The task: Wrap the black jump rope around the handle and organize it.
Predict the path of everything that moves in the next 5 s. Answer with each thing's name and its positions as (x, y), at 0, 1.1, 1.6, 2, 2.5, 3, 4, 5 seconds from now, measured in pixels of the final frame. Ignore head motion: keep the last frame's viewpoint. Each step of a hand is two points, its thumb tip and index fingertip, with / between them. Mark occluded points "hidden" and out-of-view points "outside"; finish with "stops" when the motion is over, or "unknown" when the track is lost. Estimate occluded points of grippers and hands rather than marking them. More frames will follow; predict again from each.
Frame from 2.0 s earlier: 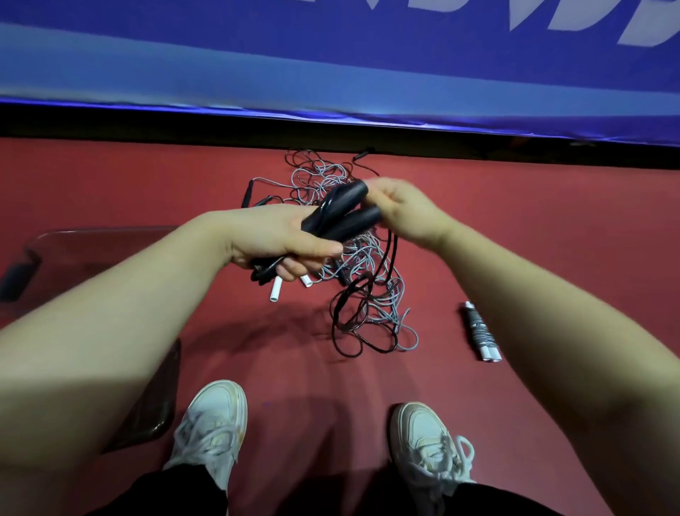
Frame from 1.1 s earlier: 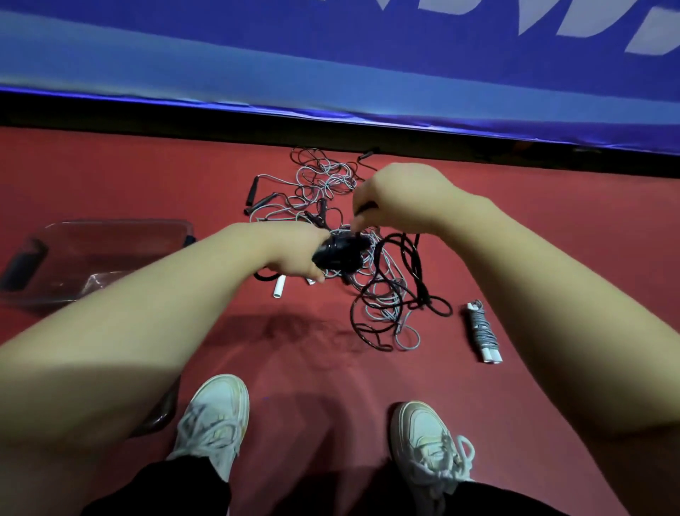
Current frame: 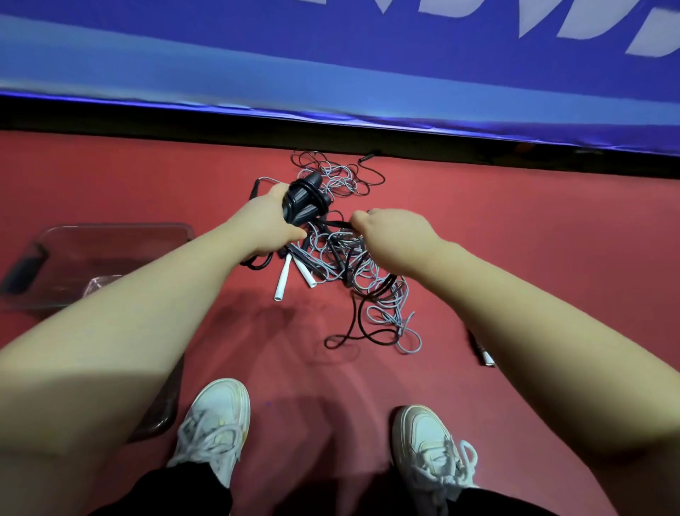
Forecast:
black jump rope: (302, 204) (346, 282) (343, 278) (351, 226) (253, 198) (312, 267) (290, 174) (331, 147)
left hand: (307, 231)/(294, 188) (339, 316)/(352, 286) (343, 313)/(321, 301) (355, 271)/(336, 268) (265, 225)/(248, 211) (306, 298)/(289, 290) (308, 206)/(289, 203) (353, 178)/(331, 178)
right hand: (374, 223)/(361, 217) (359, 203)/(357, 202) (346, 189)/(347, 188) (348, 250)/(355, 249) (343, 228)/(344, 222) (347, 201)/(336, 206) (321, 236)/(322, 236) (306, 245)/(301, 194)

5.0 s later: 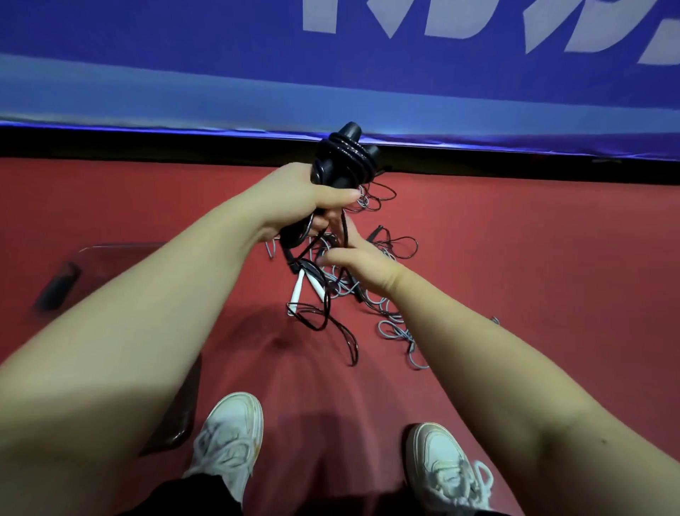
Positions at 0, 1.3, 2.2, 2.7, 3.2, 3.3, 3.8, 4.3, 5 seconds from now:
black jump rope: (338, 170) (345, 282) (286, 195) (304, 245) (365, 284) (372, 268) (360, 207) (317, 211) (375, 270)
left hand: (358, 199)/(337, 200) (334, 312)/(315, 289) (289, 216)/(279, 212) (299, 267)/(289, 253) (346, 307)/(330, 286) (354, 293)/(338, 274) (345, 239)/(334, 228) (300, 231)/(287, 220) (343, 277)/(349, 266)
right hand: (316, 263)/(310, 214) (339, 239)/(352, 224) (352, 269)/(366, 277) (319, 220)/(315, 213) (363, 217)/(375, 206) (367, 222)/(379, 214) (360, 254)/(352, 236) (347, 256)/(340, 246) (362, 236)/(375, 238)

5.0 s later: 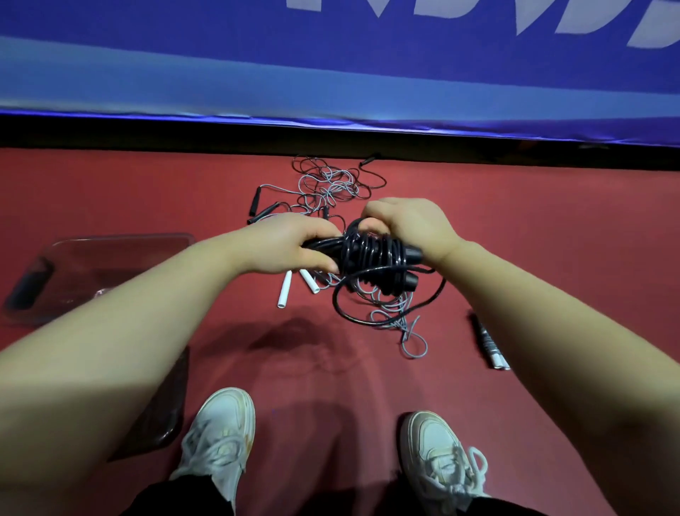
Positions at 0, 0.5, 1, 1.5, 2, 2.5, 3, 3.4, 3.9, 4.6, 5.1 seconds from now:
black jump rope: (367, 259) (350, 217) (287, 260) (358, 297) (324, 176) (289, 237) (350, 265) (351, 194) (301, 225) (341, 241) (334, 195)
left hand: (334, 267)/(340, 256) (316, 244)/(321, 237) (261, 265)/(268, 256) (316, 300)/(325, 298) (312, 207)/(317, 202) (285, 247)/(283, 237) (315, 266)/(331, 261) (315, 213)/(326, 210) (301, 236)/(300, 223) (323, 215)/(334, 201) (335, 170)/(324, 165)
right hand: (353, 224)/(366, 226) (346, 235)/(349, 230) (366, 250)/(364, 260) (360, 216)/(364, 232) (309, 266)/(318, 261) (302, 231)/(313, 237) (344, 215)/(349, 221) (329, 249)/(330, 247) (320, 250)/(309, 249) (370, 189)/(368, 192) (373, 156)/(377, 145)

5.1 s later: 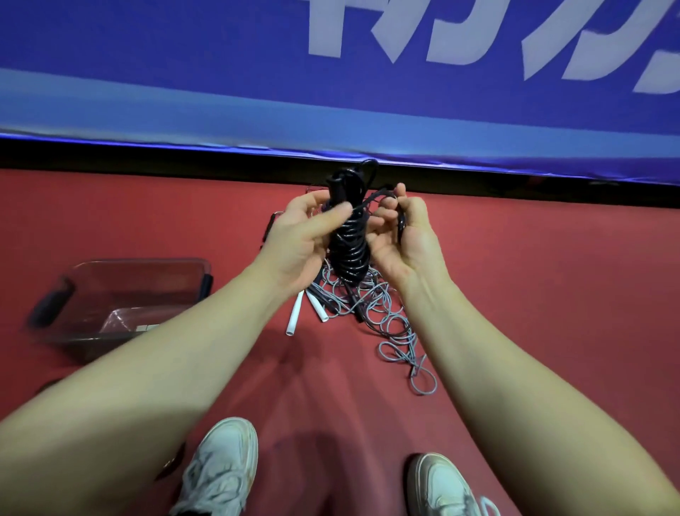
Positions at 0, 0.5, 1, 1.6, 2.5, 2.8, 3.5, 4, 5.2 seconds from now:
black jump rope: (348, 232) (343, 202) (308, 198) (304, 203) (332, 244) (338, 241) (347, 237) (344, 237) (345, 229)
left hand: (351, 210)/(340, 203) (337, 164)/(342, 164) (317, 221)/(304, 194) (311, 221)/(305, 205) (328, 270)/(345, 242) (337, 265)/(336, 243) (346, 269)/(337, 243) (338, 272)/(353, 204) (343, 263)/(350, 215)
right hand: (387, 197)/(391, 187) (389, 174)/(400, 161) (371, 180)/(380, 173) (395, 171)/(397, 195) (375, 211)/(377, 217) (374, 211)/(371, 218) (377, 221)/(379, 214) (369, 220)/(359, 213) (376, 216)/(370, 227)

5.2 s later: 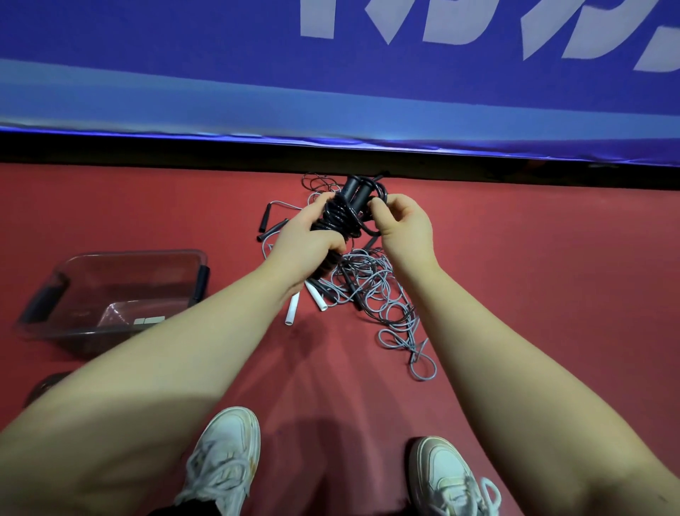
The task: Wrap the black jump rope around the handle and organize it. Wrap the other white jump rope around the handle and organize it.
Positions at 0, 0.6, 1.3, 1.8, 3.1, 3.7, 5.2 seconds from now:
black jump rope: (342, 216) (348, 229) (347, 229) (346, 243) (365, 229) (511, 281) (524, 356)
left hand: (340, 250)/(347, 201) (344, 261)/(356, 215) (341, 261)/(352, 208) (334, 272)/(356, 221) (375, 263)/(368, 233) (515, 303)/(502, 282) (422, 267)/(429, 265)
right hand: (374, 202)/(368, 213) (378, 218)/(374, 219) (376, 220)/(369, 207) (390, 185)/(392, 178) (375, 226)/(376, 215) (521, 278)/(519, 266) (489, 307)/(492, 296)

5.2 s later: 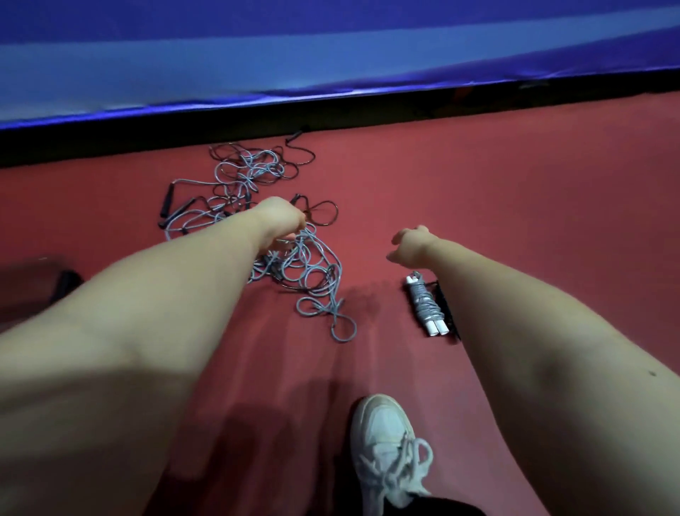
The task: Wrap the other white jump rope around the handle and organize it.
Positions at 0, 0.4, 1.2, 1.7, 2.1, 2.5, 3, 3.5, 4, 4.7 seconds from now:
white-handled jump rope with gray cord: (213, 283) (213, 283) (213, 283) (213, 283) (220, 284) (208, 287) (217, 264) (151, 214) outside outside
left hand: (302, 227)/(310, 223) (141, 236)/(155, 230) (207, 245)/(214, 249) (191, 261)/(187, 268) (211, 274)/(216, 280) (211, 280)/(211, 283) (214, 280)/(212, 283) (129, 235)/(128, 233) outside outside
right hand: (387, 255)/(395, 243) (279, 259)/(291, 250) (291, 230)/(296, 221) (268, 237)/(262, 239) (231, 282)/(234, 284) (227, 283)/(222, 277) (250, 274)/(243, 264) (199, 232)/(219, 223) (124, 103)/(118, 116) (188, 102)/(207, 123)

